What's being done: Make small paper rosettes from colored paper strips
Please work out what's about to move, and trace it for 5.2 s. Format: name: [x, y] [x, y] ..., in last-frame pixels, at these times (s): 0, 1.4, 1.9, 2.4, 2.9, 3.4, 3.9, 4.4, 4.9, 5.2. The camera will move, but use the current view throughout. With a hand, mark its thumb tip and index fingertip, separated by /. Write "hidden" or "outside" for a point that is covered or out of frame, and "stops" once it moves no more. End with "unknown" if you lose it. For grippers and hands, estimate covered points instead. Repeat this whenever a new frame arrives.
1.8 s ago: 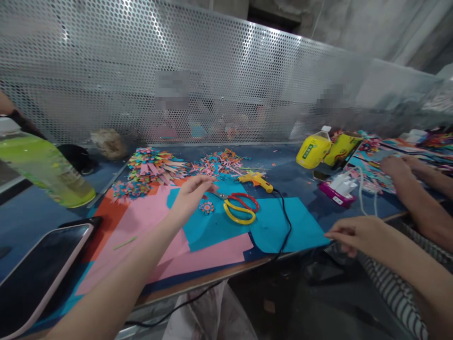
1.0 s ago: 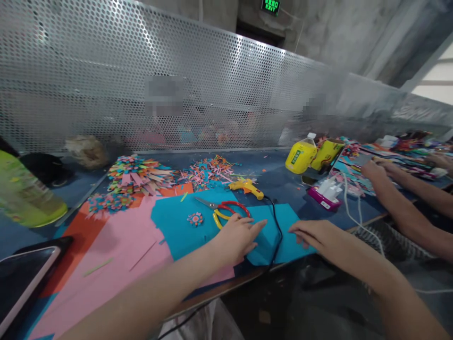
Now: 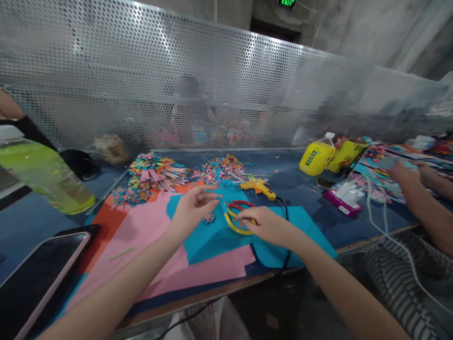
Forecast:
yellow hot glue gun: [258, 187] [246, 170] [236, 177] [234, 178] [237, 177] [236, 178] [262, 179] [270, 189] stops
small multicolored paper rosette: [209, 217] [209, 217] [209, 217] [209, 217] [209, 217] [209, 217] [209, 217] [210, 214] [226, 199] [224, 199]
small blue paper strip: [218, 196] [207, 194] [207, 196] [207, 195] [209, 193] [208, 193] [209, 195] [198, 192] [207, 199] [214, 203]
left hand: [221, 201]/[217, 189] [215, 205]/[205, 191] [213, 204]/[205, 193] [214, 204]/[205, 193] [213, 204]/[204, 193] [212, 204]/[205, 193] [215, 205]/[208, 193] [203, 196]/[195, 184] [210, 201]/[201, 185] [219, 210]/[210, 191]
right hand: [241, 223]/[233, 224] [254, 186]/[259, 167] [250, 193]/[249, 173] [249, 193]/[249, 173] [251, 192]/[251, 172] [252, 193]/[250, 174] [263, 188]/[270, 180] [212, 219]/[210, 209] [227, 202]/[229, 195] [227, 198]/[226, 193]

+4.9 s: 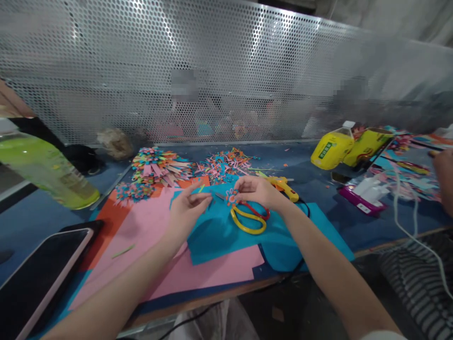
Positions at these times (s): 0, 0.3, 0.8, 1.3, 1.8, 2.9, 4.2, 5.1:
smartphone in a pink case: [42, 279] [42, 279] [42, 279] [42, 279] [42, 279] [42, 279] [42, 279] [119, 266]
small blue paper strip: [212, 195] [219, 200] [222, 202] [221, 202] [222, 202] [223, 207] hidden hidden
left hand: [215, 198]/[205, 181] [225, 209]/[215, 188] [227, 211]/[218, 189] [226, 212]/[218, 188] [225, 210]/[219, 188] [224, 210]/[224, 208] [89, 226]/[74, 204] [133, 236]/[91, 212]

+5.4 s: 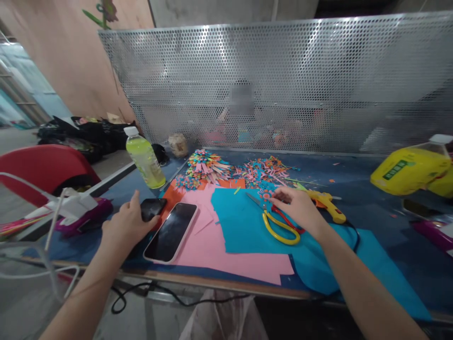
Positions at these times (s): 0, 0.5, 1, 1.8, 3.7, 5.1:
left hand: [160, 210]/[136, 190] [148, 216]/[122, 192] [108, 271]/[110, 244] [118, 263]/[118, 233] [180, 220]/[175, 208] [256, 211]/[257, 212]

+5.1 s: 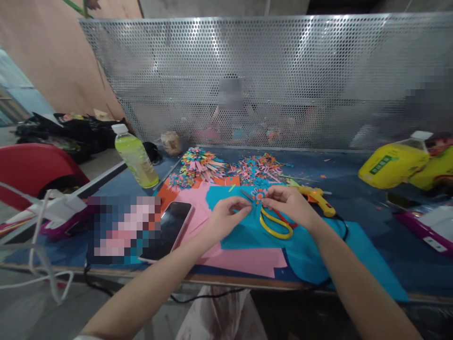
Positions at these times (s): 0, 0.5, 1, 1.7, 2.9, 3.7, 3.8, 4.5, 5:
small multicolored paper rosette: [259, 195] [259, 197] [260, 197] [258, 200] [261, 204] [260, 206] [260, 207] [261, 206] [263, 203]
left hand: [250, 207]/[252, 208] [249, 207]/[251, 208] [251, 207]/[252, 208] [251, 209]/[252, 209] [252, 217]/[252, 215] [254, 217]/[256, 219] [255, 218]/[256, 220] [253, 216]/[254, 221] [252, 211]/[254, 213]
right hand: [262, 202]/[264, 201] [261, 203]/[264, 203] [263, 203]/[266, 201] [262, 205]/[264, 203] [268, 210]/[267, 206] stops

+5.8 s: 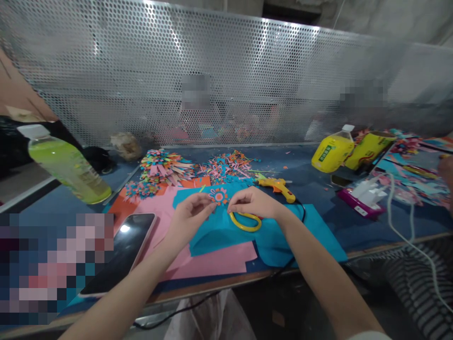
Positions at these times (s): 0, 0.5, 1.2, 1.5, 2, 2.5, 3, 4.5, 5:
small multicolored paper rosette: [219, 196] [218, 196] [231, 193] [229, 190] [224, 198] [222, 196] [225, 191] [232, 184] hidden
left hand: [215, 203]/[212, 202] [217, 204]/[212, 202] [214, 204]/[210, 202] [217, 210]/[212, 210] [209, 213]/[212, 201] [216, 206]/[212, 196] [219, 208]/[213, 197] [211, 202]/[215, 196] [208, 195]/[216, 190]
right hand: [230, 209]/[229, 211] [229, 201]/[224, 193] [236, 196]/[235, 197] [236, 192]/[232, 195] [227, 199]/[224, 205] [226, 200]/[223, 205] [229, 197]/[228, 198] [237, 188]/[235, 191] [226, 198]/[225, 190]

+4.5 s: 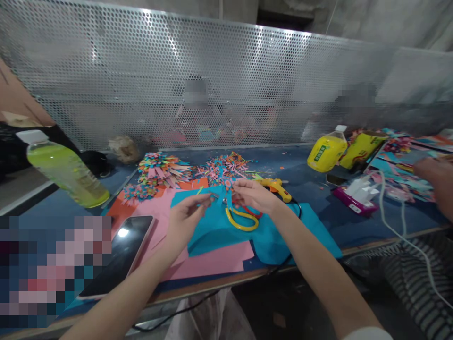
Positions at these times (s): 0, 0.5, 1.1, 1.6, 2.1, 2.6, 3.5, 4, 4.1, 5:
left hand: [208, 202]/[211, 196] [205, 196]/[213, 190] [212, 203]/[221, 193] [205, 197]/[223, 188] [207, 194]/[225, 186] [228, 189]/[231, 181] [224, 188]/[232, 186] unknown
right hand: [233, 188]/[232, 191] [223, 198]/[221, 190] [224, 197]/[220, 199] [219, 202]/[214, 204] [231, 202]/[224, 205] [242, 180]/[235, 184] [226, 194]/[230, 204] [233, 187]/[228, 189] [237, 185]/[228, 185] [237, 185]/[240, 187]

